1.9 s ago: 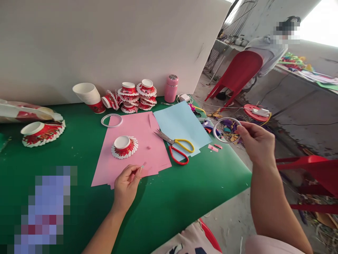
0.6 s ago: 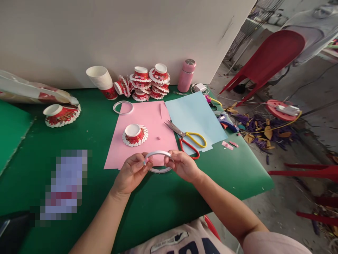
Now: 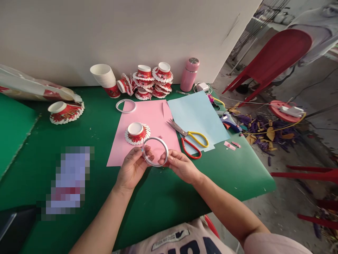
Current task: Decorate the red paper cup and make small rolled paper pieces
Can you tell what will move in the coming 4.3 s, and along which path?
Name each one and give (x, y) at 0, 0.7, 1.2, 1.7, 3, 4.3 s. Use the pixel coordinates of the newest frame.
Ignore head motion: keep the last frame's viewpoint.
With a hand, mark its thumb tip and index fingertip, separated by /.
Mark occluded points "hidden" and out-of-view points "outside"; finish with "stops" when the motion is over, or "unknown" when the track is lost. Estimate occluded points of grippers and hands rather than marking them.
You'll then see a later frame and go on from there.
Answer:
white tape roll: (155, 152) (163, 147) (160, 149) (159, 151) (158, 147) (151, 144)
scissors with red and yellow handles: (187, 135) (187, 135) (187, 135) (187, 135) (186, 136) (184, 153)
left hand: (142, 150)/(141, 150) (162, 164)/(167, 166) (162, 163)/(165, 165) (162, 165)/(167, 167) (152, 158)/(154, 159) (149, 159)/(151, 155)
right hand: (168, 156)/(162, 158) (170, 149)/(171, 149) (166, 153)/(166, 151) (171, 153)/(173, 155) (199, 147)/(198, 139) (182, 159)/(187, 152)

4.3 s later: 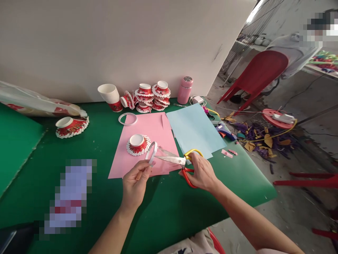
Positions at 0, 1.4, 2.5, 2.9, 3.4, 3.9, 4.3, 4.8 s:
white tape roll: (152, 154) (153, 155) (185, 150) stops
scissors with red and yellow handles: (184, 162) (178, 160) (196, 154) (193, 161) (200, 134) (192, 135) stops
left hand: (151, 168)/(152, 165) (154, 172)/(156, 169) (179, 157)/(185, 157) (179, 154)/(181, 155) (157, 157)/(155, 156) (156, 161)/(155, 159) (156, 160)/(154, 159) (158, 162)/(158, 161)
right hand: (182, 168)/(186, 161) (174, 168)/(181, 162) (196, 160)/(199, 155) (195, 167)/(197, 160) (198, 138)/(204, 139) (176, 155)/(173, 148) (165, 159)/(164, 154) (160, 165)/(161, 164)

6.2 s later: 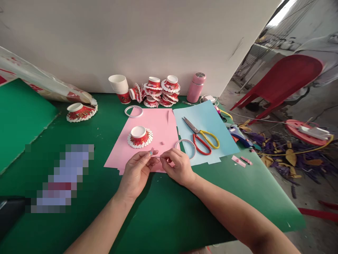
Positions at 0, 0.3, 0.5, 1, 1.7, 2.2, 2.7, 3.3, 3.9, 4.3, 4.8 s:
small pink paper strip: (156, 157) (157, 156) (158, 156) (165, 161) (167, 163) (163, 161) (165, 171) stops
left hand: (152, 153)/(152, 153) (151, 154)/(151, 153) (153, 155)/(154, 154) (161, 166)/(165, 165) (164, 167)/(167, 169) (162, 162)/(161, 165) (167, 170)/(166, 173) (165, 168)/(164, 171) stops
right hand: (163, 157)/(160, 162) (163, 158)/(158, 156) (165, 155)/(160, 155) (163, 153)/(164, 158) (165, 150)/(166, 154) (168, 155)/(168, 159) (167, 169)/(168, 171) (168, 164)/(168, 167) (165, 165)/(164, 170) (164, 167)/(165, 170) (165, 168)/(167, 170)

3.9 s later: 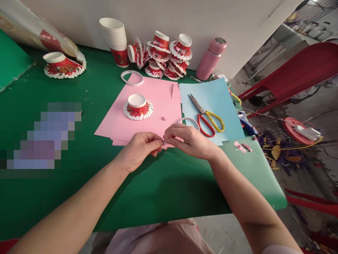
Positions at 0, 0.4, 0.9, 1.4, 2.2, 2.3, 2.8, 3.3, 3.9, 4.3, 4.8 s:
small pink paper strip: (163, 143) (164, 144) (164, 145) (163, 141) (165, 143) (166, 143) (167, 144) (162, 131) (161, 135) stops
left hand: (166, 141)/(164, 146) (167, 142)/(165, 146) (166, 143)/(165, 146) (169, 142)/(165, 144) (164, 143)/(166, 149) (165, 145)/(167, 149) (164, 143)/(167, 147) (166, 136)/(167, 136) (163, 136)/(163, 141) (162, 138)/(164, 141) (162, 138)/(168, 143)
right hand: (167, 139)/(166, 144) (166, 141)/(166, 145) (166, 143)/(168, 145) (166, 140)/(167, 142) (165, 145)/(168, 145) (166, 145)/(168, 146) (168, 145)/(169, 145) (165, 130)/(165, 133) (166, 135)/(159, 136) (166, 136)/(161, 137) (166, 134)/(163, 133)

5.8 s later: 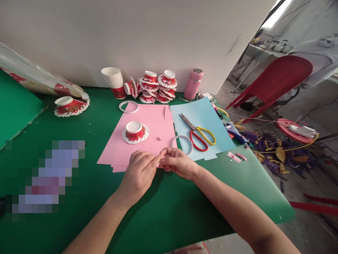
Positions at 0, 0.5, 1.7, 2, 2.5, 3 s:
small pink paper strip: (159, 163) (159, 160) (158, 158) (157, 158) (157, 159) (159, 155)
left hand: (154, 163)/(169, 155) (158, 160)/(159, 164) (155, 160)/(158, 160) (155, 160)/(159, 164) (154, 161)/(159, 162) (156, 163)/(164, 153)

